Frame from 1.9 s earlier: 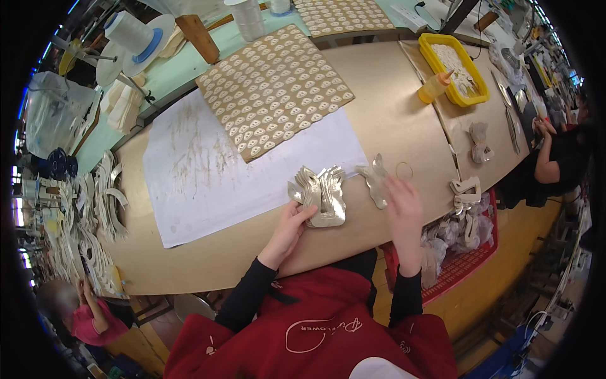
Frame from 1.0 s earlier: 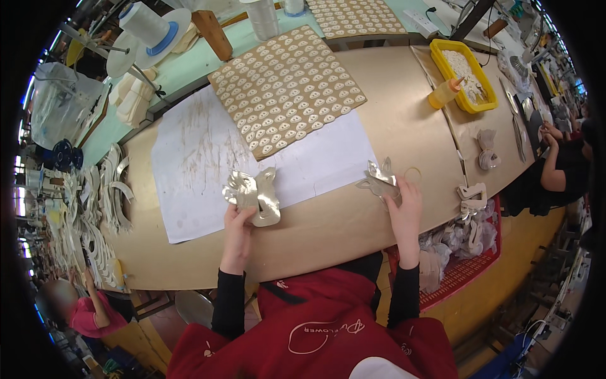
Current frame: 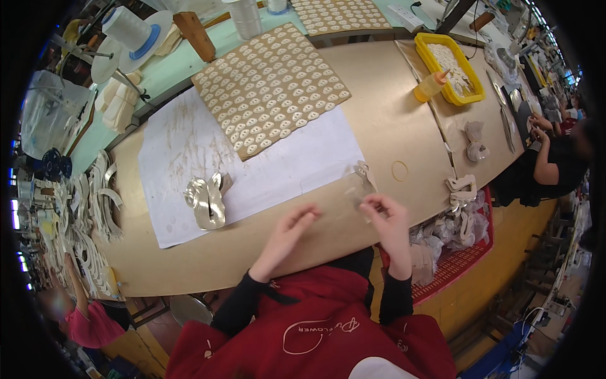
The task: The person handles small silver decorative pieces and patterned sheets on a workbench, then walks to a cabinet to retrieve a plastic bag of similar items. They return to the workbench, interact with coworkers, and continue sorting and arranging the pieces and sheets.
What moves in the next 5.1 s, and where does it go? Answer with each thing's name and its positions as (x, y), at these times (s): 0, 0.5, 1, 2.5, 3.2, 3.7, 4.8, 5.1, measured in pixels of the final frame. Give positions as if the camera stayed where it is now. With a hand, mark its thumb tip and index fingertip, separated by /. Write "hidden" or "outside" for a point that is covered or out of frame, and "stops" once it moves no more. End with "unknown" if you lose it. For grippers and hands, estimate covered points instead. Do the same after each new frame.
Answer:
U-shaped silver decorative piece: (358, 188) (224, 196) (220, 202) stops
U-shaped silver decorative piece: (365, 184) (375, 183) (361, 185) (355, 196) (343, 197) (328, 225) (377, 187) (378, 162)
left hand: (309, 218)/(313, 204) (222, 197)/(223, 188) (192, 199)/(176, 186) (259, 181)/(242, 164) (265, 181)/(258, 166) (313, 197)/(319, 185) (220, 210)/(211, 199) (214, 219)/(203, 207)
right hand: (362, 207)/(364, 201) (381, 188)/(390, 172) (374, 191)/(380, 179) (362, 200)/(370, 180) (352, 188)/(352, 186) (334, 214)/(331, 210) (381, 176)/(377, 177) (385, 151)/(379, 151)

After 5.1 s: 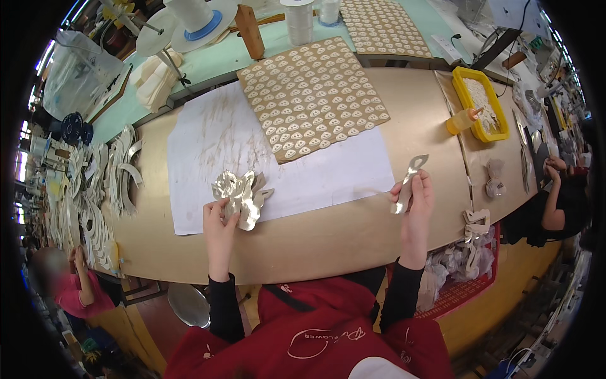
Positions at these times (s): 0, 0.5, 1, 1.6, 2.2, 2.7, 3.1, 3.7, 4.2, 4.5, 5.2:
U-shaped silver decorative piece: (250, 200) (250, 200) (250, 200) (242, 201) (344, 218) (332, 212) (331, 201) stops
U-shaped silver decorative piece: (408, 186) (418, 195) stops
left hand: (238, 215)/(228, 202) (233, 211)/(225, 206) (233, 212)/(227, 210) (230, 213)/(220, 199) (325, 216)/(321, 194) (308, 216)/(306, 198) (329, 222)/(333, 205) (332, 223)/(334, 210) (332, 223)/(337, 211) (328, 224)/(335, 211) (319, 267)/(295, 265)
right hand: (416, 177)/(410, 176) (426, 206)/(439, 194) (375, 209)/(376, 199) (349, 226)/(347, 216) (361, 218)/(361, 203) (347, 226)/(346, 216) (330, 228)/(329, 227) (330, 227)/(328, 226) (334, 225)/(334, 225) (336, 225)/(335, 222) (306, 255)/(296, 243)

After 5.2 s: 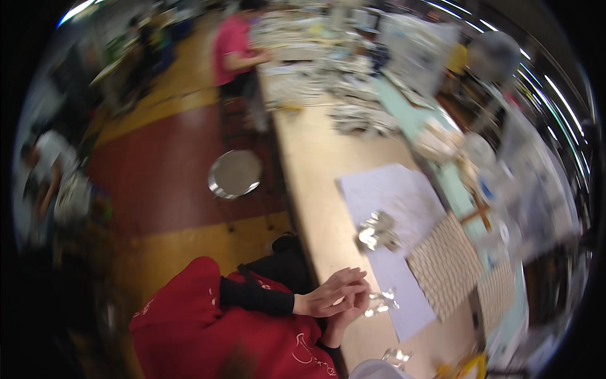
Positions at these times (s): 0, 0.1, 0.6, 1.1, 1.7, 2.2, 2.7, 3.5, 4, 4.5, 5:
left hand: (353, 304)/(365, 285) (347, 287)/(355, 259) (282, 245)/(284, 227) (154, 190)/(163, 190) (85, 159)/(98, 157) (85, 110)/(87, 108) (76, 110)/(77, 110) (70, 100)/(70, 100) (76, 80)/(77, 79) (69, 89)/(69, 90) (73, 94)/(75, 94)
right hand: (347, 292)/(354, 281) (351, 285)/(360, 270) (272, 235)/(268, 222) (138, 177)/(132, 172) (77, 155)/(74, 159) (81, 106)/(78, 105) (71, 101)/(68, 102) (67, 93)/(65, 94) (76, 82)/(77, 82) (69, 82)/(67, 82) (82, 73)/(82, 74)

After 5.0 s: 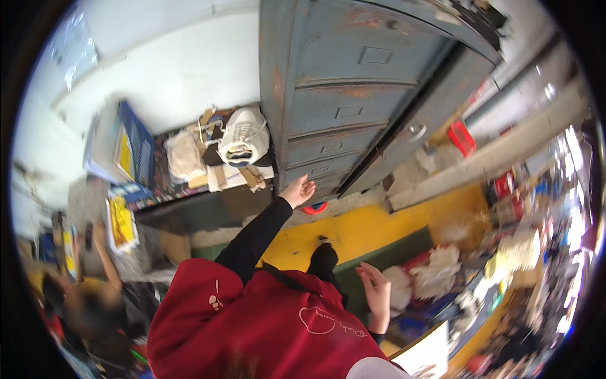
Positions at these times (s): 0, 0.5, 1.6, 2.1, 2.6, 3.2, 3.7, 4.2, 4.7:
gray metal cabinet compartment door: (324, 170) (328, 181) (326, 190) (324, 192) (324, 192) (325, 191) (322, 170) hidden hidden
small clear bag of cream pieces: hidden hidden (341, 155) (341, 153) (337, 162) (364, 179) (366, 203) (276, 288) outside
left hand: (305, 173)/(308, 180) (306, 177)/(310, 183) (321, 205)/(320, 206) (321, 208)/(321, 211) (322, 209)/(322, 210) (322, 204)/(321, 204) (334, 165)/(314, 158) (273, 284)/(276, 264) (229, 376)/(224, 368)
right hand: (362, 274)/(362, 264) (394, 198)/(387, 195) (332, 151)/(326, 142) (335, 146)/(335, 146) (307, 144)/(311, 137) (368, 182)/(372, 179) (377, 204)/(383, 200) (290, 298)/(291, 286) outside

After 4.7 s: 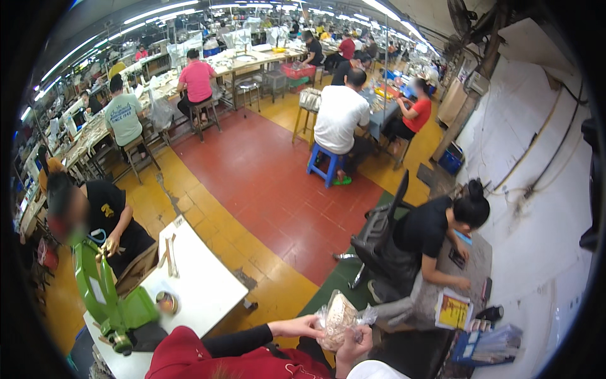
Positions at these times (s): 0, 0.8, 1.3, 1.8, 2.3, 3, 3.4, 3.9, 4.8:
small clear bag of cream pieces: (339, 320) (280, 150) (278, 109) (261, 90) (259, 98) (272, 84) (282, 77) (287, 74) (302, 70)
left hand: (324, 335)/(327, 329) (278, 158)/(274, 153) (279, 116)/(279, 111) (261, 90)/(258, 90) (261, 97)/(257, 97) (273, 82)/(269, 85) (282, 75)/(279, 77) (288, 72)/(284, 75) (303, 68)/(301, 70)
right hand: (345, 328)/(353, 334) (283, 148)/(283, 143) (279, 106)/(277, 104) (271, 70)/(269, 68) (307, 74)/(308, 74) (307, 93)/(305, 94) (323, 83)/(324, 85) (305, 64)/(305, 66) (303, 66)/(301, 69)

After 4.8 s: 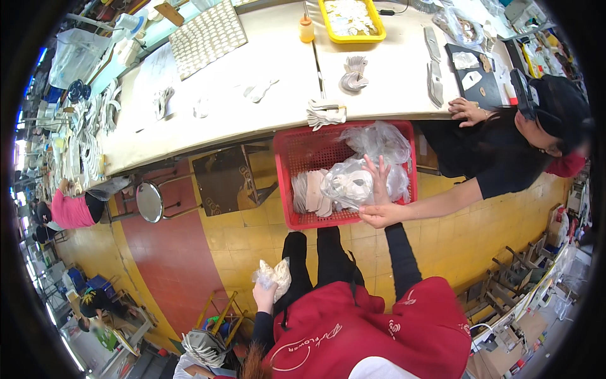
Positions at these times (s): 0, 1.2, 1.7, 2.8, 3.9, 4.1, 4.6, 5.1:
small clear bag of cream pieces: (275, 277) hidden (439, 228) (546, 206) (568, 143) (569, 140) (567, 134) (567, 118)
large clear bag of beige and silver pieces: (365, 182) (425, 324) hidden (524, 250) (571, 137) (562, 128) (561, 121) (568, 124)
left hand: (276, 284)/(266, 279) (365, 250)/(362, 240) (443, 232)/(437, 218) (548, 207)/(545, 201) (569, 145)/(567, 141) (570, 141)/(568, 137) (568, 135)/(566, 133) (568, 122)/(566, 118)
right hand: (369, 188)/(365, 181) (428, 322)/(432, 321) (487, 290)/(486, 289) (525, 250)/(524, 252) (571, 136)/(570, 140) (563, 122)/(561, 121) (561, 128)/(559, 121) (575, 139)/(573, 136)

